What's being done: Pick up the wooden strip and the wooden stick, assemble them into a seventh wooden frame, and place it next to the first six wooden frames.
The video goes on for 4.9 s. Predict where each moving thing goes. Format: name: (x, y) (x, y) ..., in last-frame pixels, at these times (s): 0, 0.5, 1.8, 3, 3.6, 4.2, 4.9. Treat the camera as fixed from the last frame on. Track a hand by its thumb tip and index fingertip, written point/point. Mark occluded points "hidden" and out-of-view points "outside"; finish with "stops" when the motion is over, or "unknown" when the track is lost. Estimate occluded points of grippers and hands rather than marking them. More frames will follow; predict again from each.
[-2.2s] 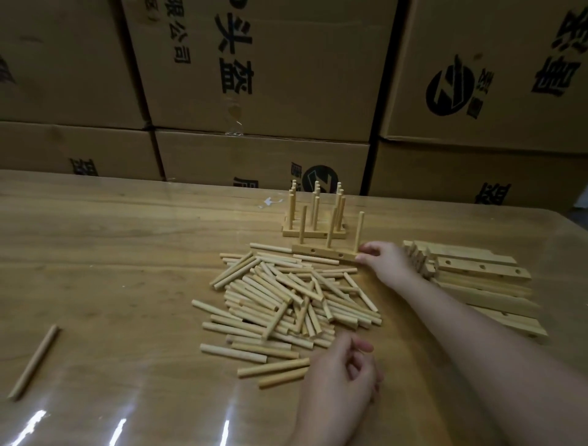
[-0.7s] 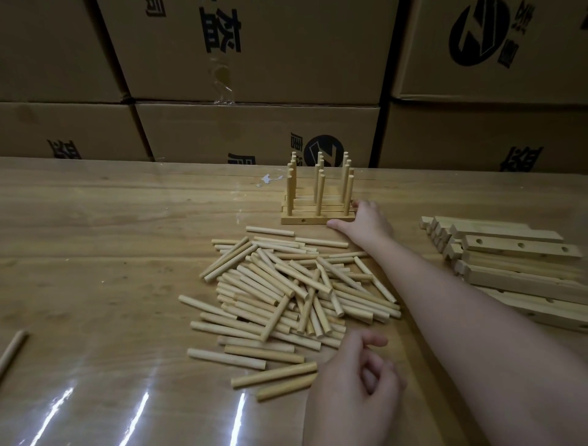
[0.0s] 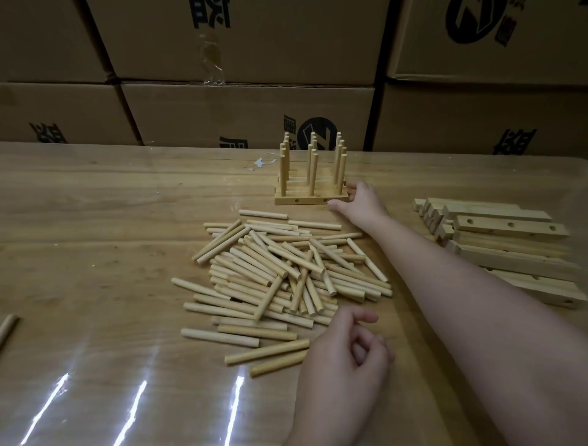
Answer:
wooden strip with holes: (514, 261) (528, 264) (362, 324) (333, 324) (338, 330) (345, 322) (370, 348)
round wooden stick: hidden hidden hidden hidden (372, 309) (384, 326) (377, 320)
left hand: (386, 346)/(385, 320) (373, 338)/(380, 325) (346, 297)/(362, 283) (321, 290)/(341, 281) (334, 300)/(341, 282) (347, 313)/(339, 276) (347, 302)/(356, 303)
right hand: (329, 199)/(350, 183) (446, 249)/(445, 220) (365, 343)/(355, 327) (344, 334)/(345, 310) (398, 295)/(396, 294) (417, 289)/(409, 289) (396, 296)/(397, 294)

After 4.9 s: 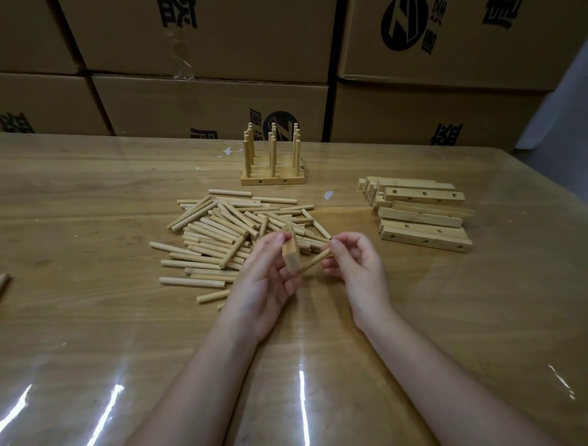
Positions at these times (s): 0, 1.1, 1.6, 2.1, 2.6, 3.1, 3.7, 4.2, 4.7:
wooden strip with holes: (290, 248) (275, 249) (284, 256) (299, 269) (303, 272) (307, 277) stops
round wooden stick: (316, 260) (326, 240) (299, 261) (328, 231) (332, 236) (337, 238) (341, 240) stops
left hand: (287, 238)/(292, 236) (270, 241)/(297, 234) (277, 233)/(305, 246) (298, 242)/(317, 260) (310, 248)/(319, 270) (314, 251)/(318, 224) (319, 255)/(320, 226) (322, 258)/(318, 226) (322, 261)/(314, 227)
right hand: (330, 242)/(330, 240) (352, 235)/(353, 231) (308, 255)/(296, 256) (327, 239)/(325, 226) (335, 239)/(326, 226) (345, 242)/(335, 231) (348, 242)/(337, 234) (345, 240)/(336, 230) (340, 243)/(333, 237)

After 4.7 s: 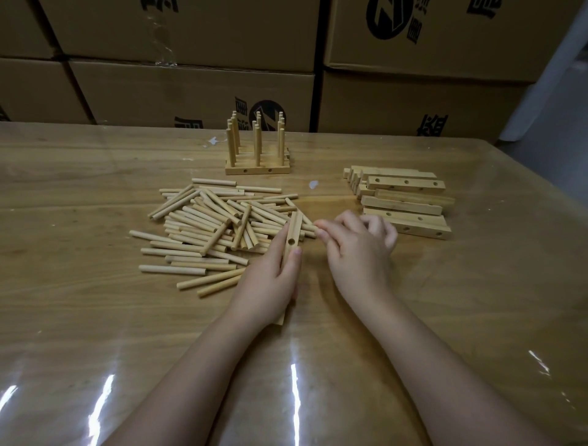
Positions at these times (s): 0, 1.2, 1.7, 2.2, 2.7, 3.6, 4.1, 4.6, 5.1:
wooden strip with holes: (288, 267) (292, 273) (285, 265) (286, 267) (286, 265) (260, 250) stops
round wooden stick: (322, 231) (328, 243) (318, 228) (320, 231) (320, 230) (272, 188) (282, 192) (290, 190) (294, 194)
round wooden stick: hidden hidden hidden hidden hidden (289, 223) (309, 243) (297, 224) (286, 248)
left hand: (302, 247)/(295, 214) (306, 272)/(306, 217) (301, 258)/(295, 214) (300, 267)/(297, 214) (302, 259)/(294, 211) (265, 229)/(269, 221) (271, 229)/(272, 211) (245, 219)/(263, 208) (250, 222)/(261, 202)
right hand: (321, 229)/(314, 224) (321, 236)/(314, 250) (320, 227)/(320, 224) (332, 230)/(320, 234) (325, 224)/(316, 226) (296, 256)/(282, 247) (308, 242)/(316, 242) (302, 231)/(294, 225) (289, 247)/(276, 241)

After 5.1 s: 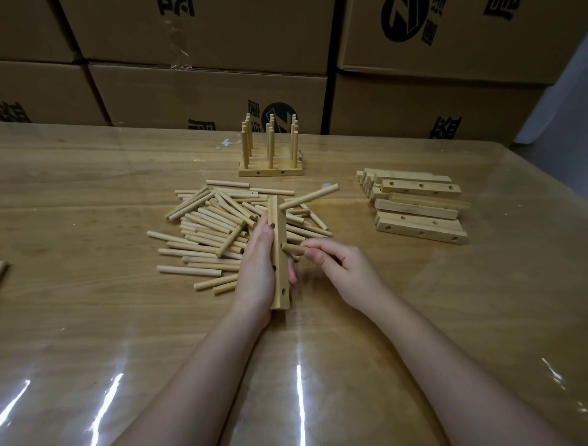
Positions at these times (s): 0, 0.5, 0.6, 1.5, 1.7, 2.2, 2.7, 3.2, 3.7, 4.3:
wooden strip with holes: (278, 252) (279, 255) (280, 255) (282, 257) (282, 257) (286, 260) (284, 258) (290, 261) (294, 263) (285, 257)
round wooden stick: (310, 197) (313, 204) (313, 205) (317, 211) (319, 212) (325, 218) (320, 215) (328, 219) (334, 225) (322, 214)
round wooden stick: (302, 251) (311, 251) (311, 251) (314, 251) (315, 252) (321, 257) (318, 254) (322, 260) (327, 264) (318, 254)
left hand: (266, 224)/(276, 205) (270, 227)/(276, 206) (271, 226)/(276, 205) (275, 228)/(277, 203) (277, 230)/(277, 205) (285, 232)/(284, 208) (280, 229)/(277, 207) (288, 233)/(287, 209) (296, 236)/(291, 208) (279, 229)/(280, 208)
right hand: (305, 250)/(292, 244) (309, 250)/(300, 241) (309, 251)/(300, 242) (311, 251)/(309, 248) (311, 253)/(310, 249) (313, 251)/(306, 251) (313, 249)/(311, 254) (303, 258)/(307, 264) (307, 256)/(302, 260) (307, 251)/(318, 257)

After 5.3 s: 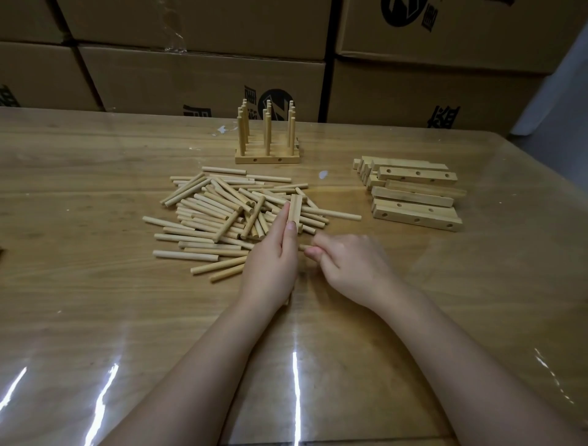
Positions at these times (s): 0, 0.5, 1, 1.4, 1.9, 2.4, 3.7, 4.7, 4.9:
wooden strip with holes: (290, 249) (292, 251) (273, 237) (268, 235) (269, 234) (268, 234) (251, 227) (258, 228) (261, 229)
round wooden stick: (331, 213) (333, 215) (298, 183) (285, 176) (288, 177) (287, 177) (266, 165) (286, 174) (294, 179)
round wooden stick: (324, 251) (326, 254) (309, 220) (300, 211) (303, 213) (301, 213) (278, 199) (294, 213) (301, 219)
round wooden stick: hidden hidden hidden hidden hidden (333, 222) (290, 260) (296, 262) (300, 265)
left hand: (292, 221)/(290, 197) (294, 223)/(289, 195) (259, 212)/(266, 201) (249, 211)/(267, 210) (252, 210)/(267, 205) (251, 210)/(269, 209) (237, 202)/(263, 211) (245, 202)/(271, 213) (247, 202)/(272, 215)
right hand: (307, 244)/(318, 257) (306, 247)/(318, 262) (347, 204)/(348, 190) (314, 229)/(311, 213) (315, 231)/(319, 212) (340, 225)/(337, 213) (282, 262)/(278, 256) (287, 264)/(282, 256) (286, 267)/(283, 260)

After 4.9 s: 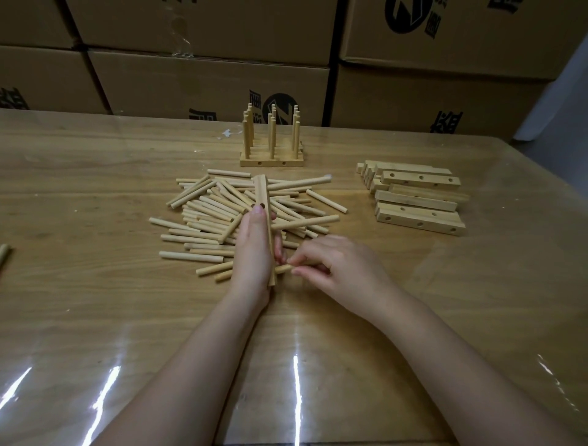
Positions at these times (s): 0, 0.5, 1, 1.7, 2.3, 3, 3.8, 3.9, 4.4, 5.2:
wooden strip with holes: (266, 231) (265, 231) (267, 232) (266, 231) (272, 232) (274, 234) (290, 242) (290, 243) (291, 246) (298, 247)
round wooden stick: (300, 182) (298, 183) (301, 187) (301, 186) (309, 192) (306, 187) (331, 205) (331, 207) (334, 211) (338, 215)
round wooden stick: (306, 222) (304, 223) (307, 227) (306, 226) (312, 231) (313, 226) (324, 246) (324, 247) (325, 251) (334, 256)
round wooden stick: (304, 267) (304, 268) (306, 271) (305, 272) (308, 276) (314, 270) (322, 288) (322, 291) (324, 295) (326, 300)
left hand: (253, 205)/(277, 218) (253, 205)/(277, 218) (258, 205)/(280, 219) (256, 205)/(279, 219) (265, 206)/(285, 221) (261, 207)/(286, 222) (287, 213)/(299, 235) (288, 216)/(300, 238) (292, 218)/(303, 241) (297, 220)/(306, 243)
right hand: (290, 269)/(288, 262) (287, 272)/(285, 264) (287, 274)/(285, 269) (287, 270)/(288, 269) (288, 272)/(289, 275) (318, 234)/(310, 244) (314, 244)/(312, 244) (315, 244)/(312, 247) (316, 244)/(316, 259) (351, 211)/(353, 196)

